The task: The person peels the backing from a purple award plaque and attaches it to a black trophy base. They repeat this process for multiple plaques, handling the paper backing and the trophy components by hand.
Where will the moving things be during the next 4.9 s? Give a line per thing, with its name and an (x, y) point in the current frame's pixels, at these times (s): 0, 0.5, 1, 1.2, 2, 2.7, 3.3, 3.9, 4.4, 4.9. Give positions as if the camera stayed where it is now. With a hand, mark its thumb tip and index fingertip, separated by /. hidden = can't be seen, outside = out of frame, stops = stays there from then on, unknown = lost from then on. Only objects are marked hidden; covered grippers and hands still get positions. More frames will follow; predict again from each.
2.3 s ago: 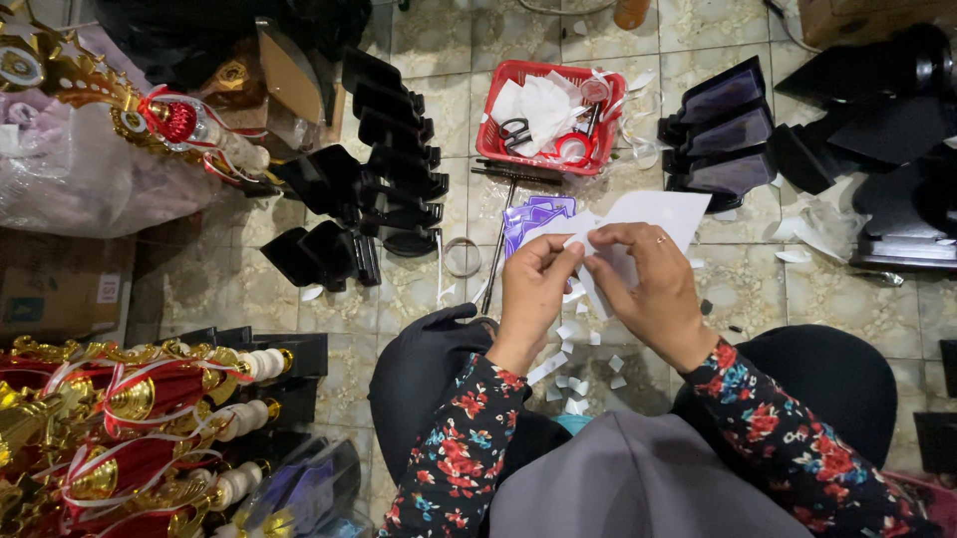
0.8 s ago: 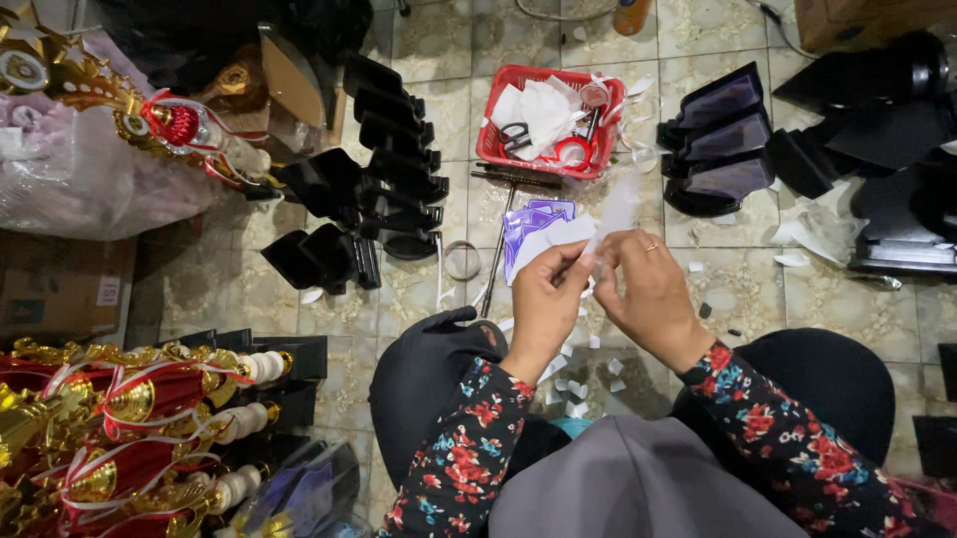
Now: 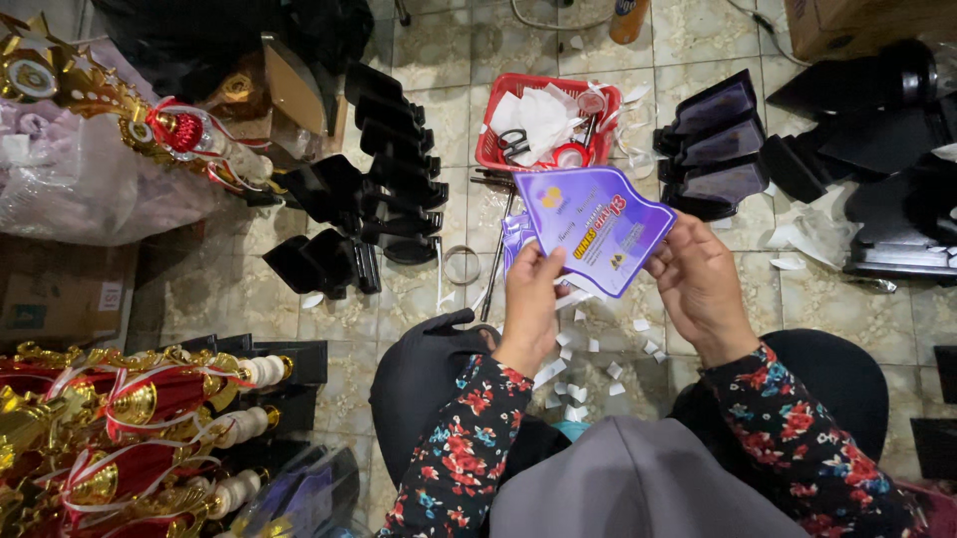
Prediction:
purple award plaque with white back: (595, 224) (576, 219) (614, 252) (614, 251) (628, 216) (672, 171) (642, 137) (795, 81) (682, 166) (660, 178)
black trophy base: (399, 247) (399, 247) (399, 247) (399, 247) (393, 246) (518, 223) (610, 248) (633, 185) (632, 206) (634, 209)
left hand: (563, 258)/(560, 249) (543, 244)/(517, 217) (572, 278)/(540, 227) (574, 301)/(547, 238) (375, 271)/(369, 259) (493, 210)/(486, 199) (592, 196)/(590, 179) (588, 228)/(595, 206) (582, 229)/(592, 224) (590, 228)/(608, 237)
right hand: (674, 236)/(663, 222) (659, 253)/(656, 240) (658, 253)/(663, 240) (654, 251)/(663, 240) (657, 244)/(670, 241) (704, 209)/(710, 212) (625, 242)/(666, 195) (830, 133)/(835, 149) (749, 188)/(747, 196) (719, 191)/(716, 201)

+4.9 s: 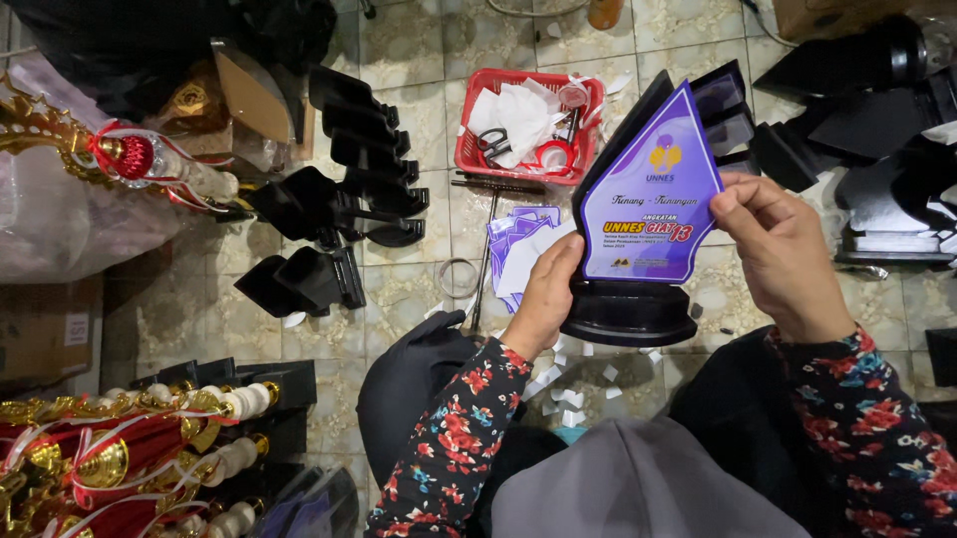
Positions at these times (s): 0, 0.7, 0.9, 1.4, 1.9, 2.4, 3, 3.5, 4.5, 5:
purple award plaque with white back: (653, 194) (643, 196) (642, 200) (640, 200) (639, 201) (639, 202) (634, 207) (679, 249) (648, 221) (687, 278)
black trophy base: (628, 232) (631, 228) (634, 229) (631, 229) (632, 230) (632, 231) (627, 236) (665, 271) (639, 248) (671, 291)
left hand: (581, 247)/(601, 255) (580, 249)/(605, 252) (581, 248)/(608, 252) (579, 251)/(602, 252) (584, 250)/(610, 251) (589, 253)/(612, 247) (582, 258)/(597, 263) (616, 283)/(606, 300) (586, 258)/(604, 267) (614, 290)/(612, 245)
right hand: (718, 207)/(715, 218) (706, 208)/(710, 216) (703, 210)/(707, 217) (699, 214)/(706, 218) (700, 214)/(710, 216) (700, 211)/(708, 215) (683, 220)/(738, 230) (713, 187)/(706, 197) (674, 337)/(658, 274) (724, 272)/(712, 228)

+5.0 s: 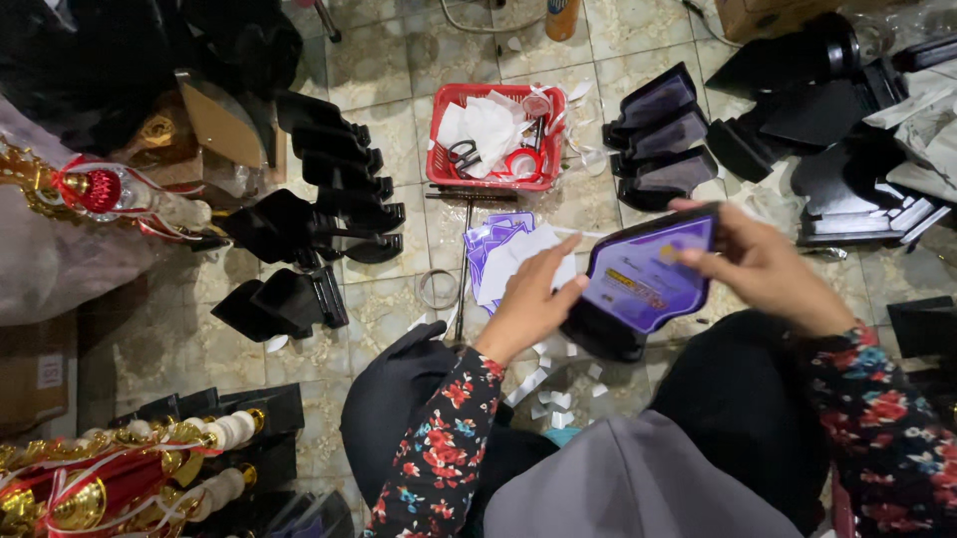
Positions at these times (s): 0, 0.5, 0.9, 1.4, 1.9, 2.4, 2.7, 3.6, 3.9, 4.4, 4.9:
purple award plaque with white back: (652, 271) (671, 234) (675, 216) (687, 214) stops
black trophy base: (639, 284) (664, 237) (668, 222) (680, 217) stops
purple award plaque with white back: (544, 250) (544, 250) (544, 250) (544, 250) (544, 250) (444, 67) (451, 147) (523, 326) (549, 335) (551, 305) (531, 244)
left hand: (584, 287)/(579, 244) (528, 265)/(519, 235) (487, 267)/(476, 238) (490, 261)/(480, 231) (516, 286)/(507, 257) (552, 320)/(539, 282) (539, 330)/(530, 301) (563, 278)/(570, 287) (580, 284)/(584, 289) (572, 276)/(577, 281) (558, 267)/(561, 281)
right hand: (684, 262)/(671, 221) (696, 239)/(686, 218) (716, 223)/(696, 210) (717, 262)/(727, 259) (576, 303)/(574, 250) (555, 257)/(542, 243) (583, 280)/(582, 272) (591, 323)/(587, 289) (610, 321)/(593, 294) (599, 312)/(581, 279) (596, 286)/(595, 276)

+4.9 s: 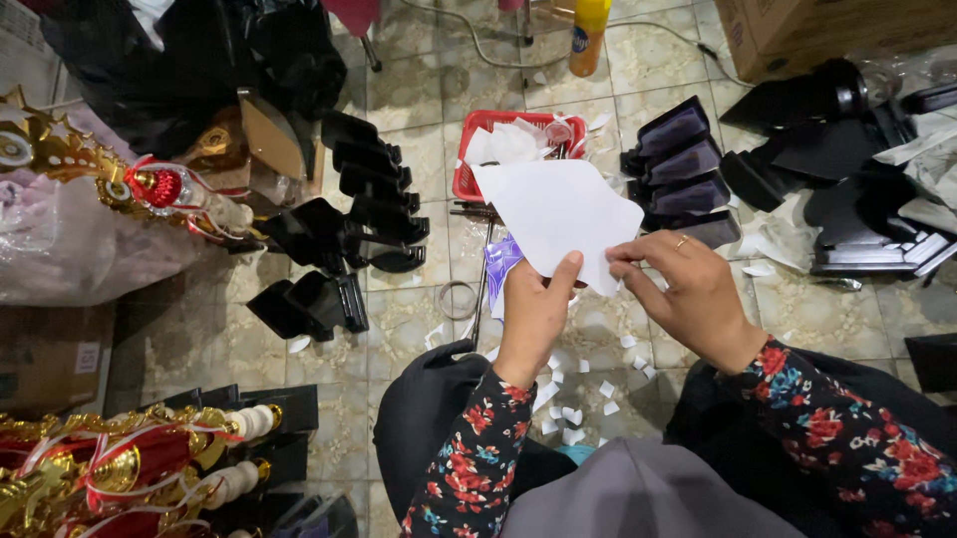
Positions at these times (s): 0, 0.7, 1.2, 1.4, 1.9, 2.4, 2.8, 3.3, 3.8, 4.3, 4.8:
purple award plaque with white back: (559, 215) (569, 223) (559, 222) (560, 222) (614, 231) (606, 229) (600, 227) (615, 221) stops
left hand: (579, 258)/(581, 273) (582, 276)/(581, 293) (544, 258)/(554, 253) (532, 250)/(536, 253) (587, 279)/(596, 278) (586, 283)/(599, 283) (587, 281)/(600, 285) (588, 278)/(601, 275) (590, 282)/(600, 280) (594, 285)/(605, 285) (597, 285)/(609, 282)
right hand: (614, 275)/(613, 265) (595, 289)/(613, 291) (600, 301)/(605, 294) (593, 339)/(604, 327) (597, 293)/(613, 270) (597, 286)/(616, 269) (598, 290)/(614, 272) (606, 282)/(624, 258) (602, 294)/(611, 276) (609, 268)/(618, 271) (615, 278)/(622, 271)

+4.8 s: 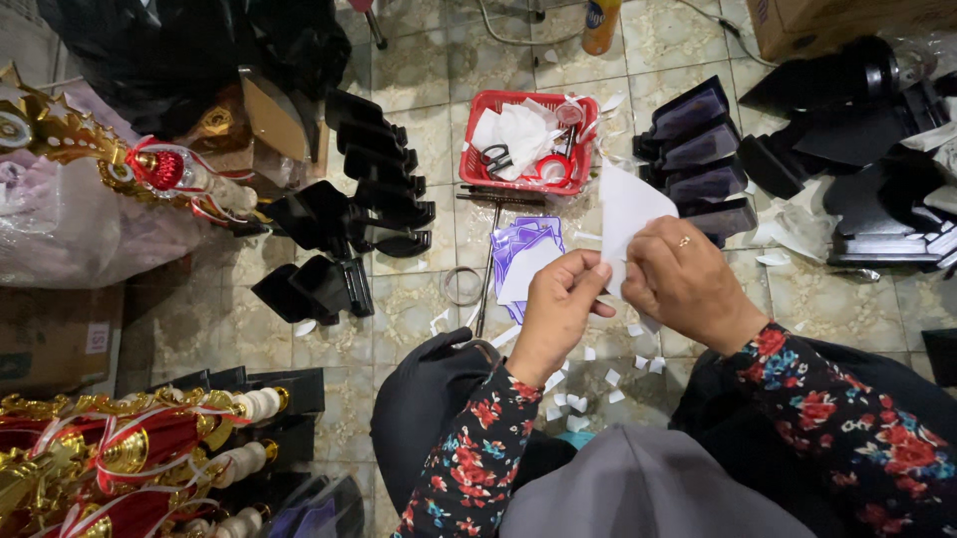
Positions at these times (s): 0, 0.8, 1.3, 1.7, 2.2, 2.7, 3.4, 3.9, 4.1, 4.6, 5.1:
purple award plaque with white back: (631, 214) (593, 245) (596, 263) (674, 215) (666, 209) (680, 204) (653, 213) (630, 211) (629, 216) (654, 211) (626, 217)
left hand: (606, 275)/(619, 272) (577, 244)/(569, 250) (558, 244)/(557, 242) (610, 271)/(602, 263) (602, 283)/(608, 272) (596, 277)/(608, 264) (599, 291)/(609, 281) (590, 279)/(603, 268) (589, 285)/(600, 273) (581, 267)/(600, 254) (584, 278)/(595, 270)
right hand: (625, 268)/(633, 261) (591, 305)/(607, 303) (610, 300)/(623, 300) (617, 268)/(633, 249) (609, 268)/(618, 253) (612, 266)/(616, 260) (618, 264)/(629, 269) (609, 260)/(614, 258) (607, 260)/(614, 261) (602, 284)/(607, 277) (601, 264)/(606, 262)

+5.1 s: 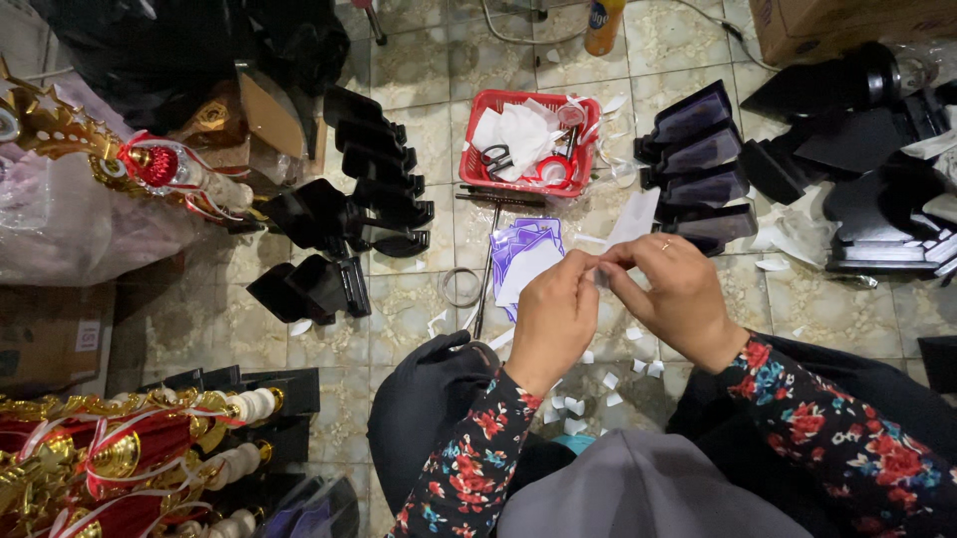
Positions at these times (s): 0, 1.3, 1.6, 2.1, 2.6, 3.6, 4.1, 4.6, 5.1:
purple award plaque with white back: (632, 223) (633, 231) (635, 210) (570, 180) (580, 173) (557, 182) (544, 183) (630, 208) (629, 211)
left hand: (589, 284)/(600, 275) (579, 264)/(598, 274) (585, 268)/(580, 240) (538, 249)/(535, 233) (569, 259)/(561, 251) (556, 245)/(546, 251) (541, 241)/(533, 249) (613, 274)/(608, 261) (601, 272)/(608, 283)
right hand: (607, 270)/(611, 268) (595, 287)/(603, 270) (602, 297)/(600, 283) (629, 281)/(632, 272) (611, 273)/(607, 277) (636, 258)/(639, 241) (651, 252)/(649, 221) (620, 264)/(637, 256) (618, 270)/(638, 273)

